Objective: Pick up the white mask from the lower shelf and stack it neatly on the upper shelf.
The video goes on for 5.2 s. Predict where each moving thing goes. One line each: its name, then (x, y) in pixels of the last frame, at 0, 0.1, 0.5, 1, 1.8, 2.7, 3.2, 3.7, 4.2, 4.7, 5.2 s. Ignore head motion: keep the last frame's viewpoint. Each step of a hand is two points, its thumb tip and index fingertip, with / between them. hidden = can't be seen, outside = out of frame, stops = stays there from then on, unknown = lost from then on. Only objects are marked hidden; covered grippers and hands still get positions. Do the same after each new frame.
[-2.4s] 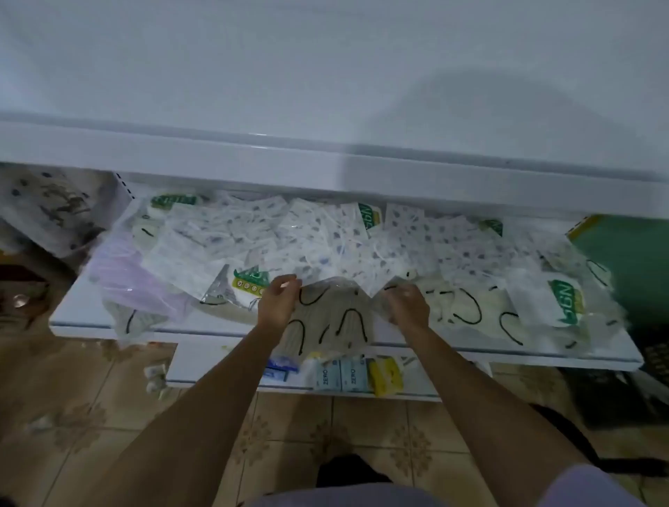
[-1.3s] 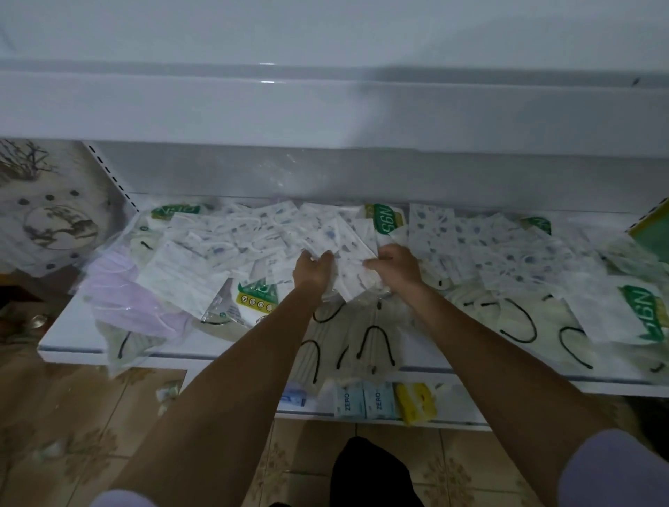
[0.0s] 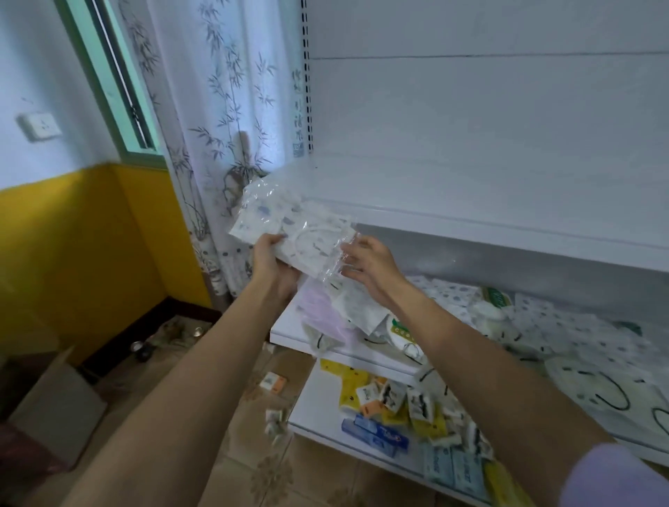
white patterned mask in wrapper: (295, 230) (286, 218) (248, 197) (260, 144) (309, 131) (322, 152) (331, 156) stops
cream mask with black ear loops: (439, 385) (439, 385) (439, 385) (439, 385) (439, 385) (439, 385) (439, 385) (439, 385) (439, 385) (439, 385) (465, 378)
left hand: (287, 238)/(295, 231) (280, 228)/(288, 221) (202, 219)/(206, 212) (218, 156)/(221, 158) (281, 136)/(282, 135) (300, 159)/(304, 146) (308, 150)/(317, 141) (391, 183)/(407, 172) (500, 317)/(519, 310) (458, 364)/(464, 357) (444, 375)/(432, 367)
right hand: (338, 250)/(342, 246) (324, 244)/(328, 232) (296, 204)/(298, 201) (312, 145)/(300, 132) (338, 127)/(339, 126) (344, 149)/(352, 144) (360, 154)/(377, 139) (461, 180)/(491, 160) (653, 352)/outside (542, 379)/(566, 377) (496, 387)/(506, 386)

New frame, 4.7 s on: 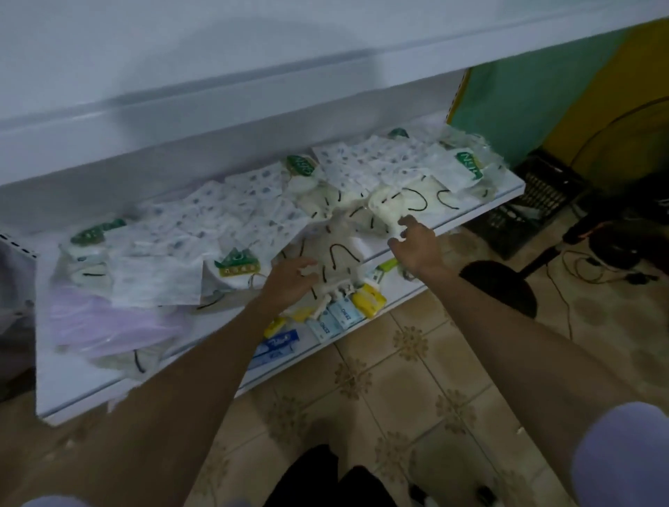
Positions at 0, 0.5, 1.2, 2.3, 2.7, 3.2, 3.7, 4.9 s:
cream mask with black ear loops: (326, 261) (321, 271) (327, 275) (340, 245) (337, 142) (295, 16) outside outside
left hand: (318, 275)/(316, 261) (307, 286)/(289, 284) (303, 285)/(298, 276) (327, 263)/(326, 241) (283, 175)/(226, 133) (184, 77)/(184, 111) (74, 19)/(70, 28) outside
right hand: (390, 238)/(401, 221) (349, 260)/(354, 252) (350, 272)/(354, 272) (378, 209)/(374, 195) (421, 132)/(454, 110) outside outside outside

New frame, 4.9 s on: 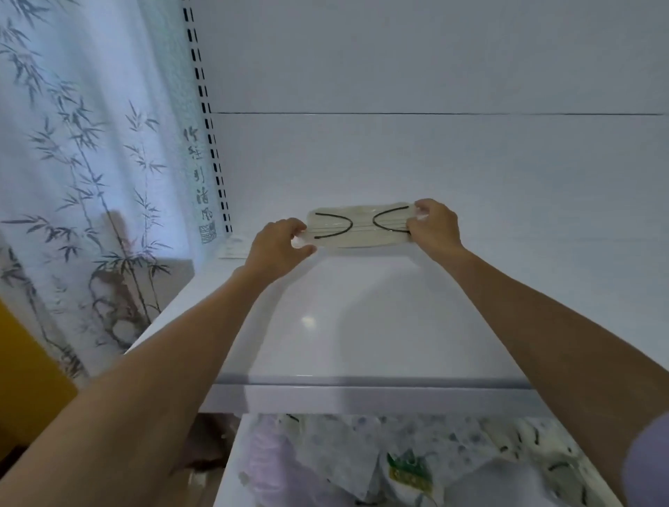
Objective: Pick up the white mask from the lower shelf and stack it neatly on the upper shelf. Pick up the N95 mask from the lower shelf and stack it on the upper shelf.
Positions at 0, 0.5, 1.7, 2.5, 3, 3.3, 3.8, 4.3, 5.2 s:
cream mask with black ear loops: (361, 225) (358, 246) stops
N95 mask pack with green label: (410, 474) (410, 474) (410, 474) (410, 474) (410, 474) (410, 474) (410, 474) (419, 487) outside
left hand: (315, 247)/(302, 227) (315, 257)/(310, 247) (449, 309)/(447, 290) outside outside outside/(389, 503) outside outside outside/(569, 502)
right hand: (412, 219)/(417, 202) (400, 240)/(406, 246) (559, 284)/(579, 234) outside outside/(481, 494) outside/(456, 492) outside (446, 499)/(460, 493) outside

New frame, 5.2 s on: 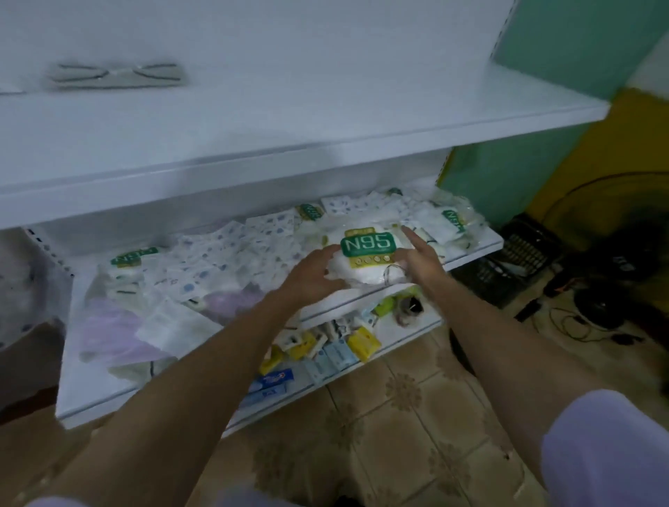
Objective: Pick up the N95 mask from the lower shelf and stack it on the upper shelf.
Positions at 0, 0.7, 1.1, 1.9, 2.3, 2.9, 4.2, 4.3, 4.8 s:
N95 mask pack with green label: (368, 252) (436, 71) (312, 67) (237, 56) (246, 51) (250, 63) stops
left hand: (346, 283)/(338, 247) (373, 91)/(394, 70) (283, 105)/(267, 56) (234, 80)/(215, 60) (224, 82)/(208, 60) (155, 233)/(154, 223) (272, 280)/(254, 275) (269, 278)/(252, 273) (262, 274)/(244, 267)
right hand: (393, 253)/(400, 226) (463, 90)/(500, 31) (337, 73)/(342, 50) (258, 57)/(259, 56) (270, 39)/(274, 12) (203, 157)/(192, 123) (311, 247)/(315, 241) (306, 246)/(311, 242) (301, 243)/(315, 238)

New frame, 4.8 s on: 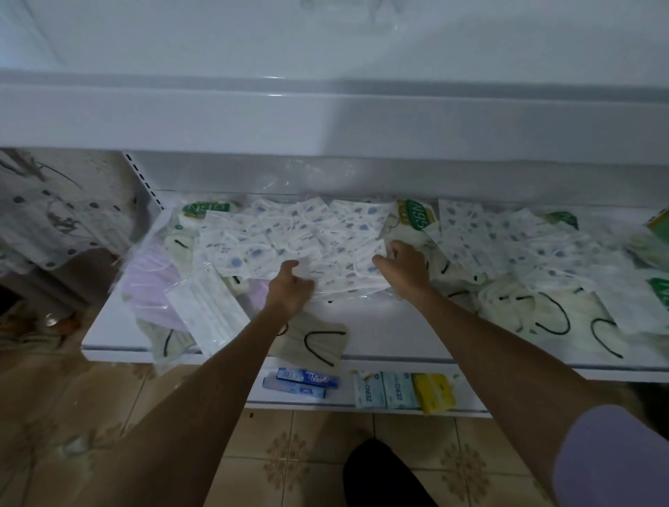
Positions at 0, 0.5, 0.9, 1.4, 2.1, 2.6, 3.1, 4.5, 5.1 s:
bunch of white patterned masks: (343, 270) (343, 255) (319, 261) (223, 334) hidden hidden hidden hidden outside
left hand: (312, 282)/(298, 265) (311, 267)/(285, 248) (286, 286)/(266, 263) (174, 362)/(167, 332) unknown
right hand: (377, 259)/(396, 260) (385, 237)/(400, 244) (367, 260)/(374, 267) (322, 333)/(331, 333) unknown

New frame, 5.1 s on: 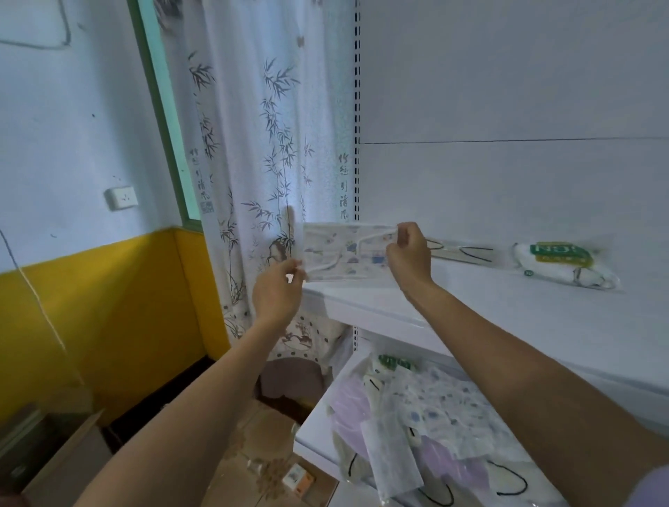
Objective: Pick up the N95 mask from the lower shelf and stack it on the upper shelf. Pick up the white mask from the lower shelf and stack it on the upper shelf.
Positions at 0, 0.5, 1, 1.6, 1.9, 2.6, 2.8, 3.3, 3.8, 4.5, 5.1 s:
bunch of white patterned masks: (349, 252) (353, 232) (360, 212) (360, 225) (345, 225) hidden hidden hidden hidden hidden hidden
left hand: (297, 264)/(301, 266) (312, 246)/(306, 235) (337, 222)/(339, 217) (349, 230)/(352, 222) (406, 225)/(414, 217) outside outside outside outside outside outside
right hand: (397, 254)/(391, 237) (395, 226)/(405, 201) (395, 214)/(398, 209) (406, 222)/(412, 224) (471, 236)/(483, 215) unknown

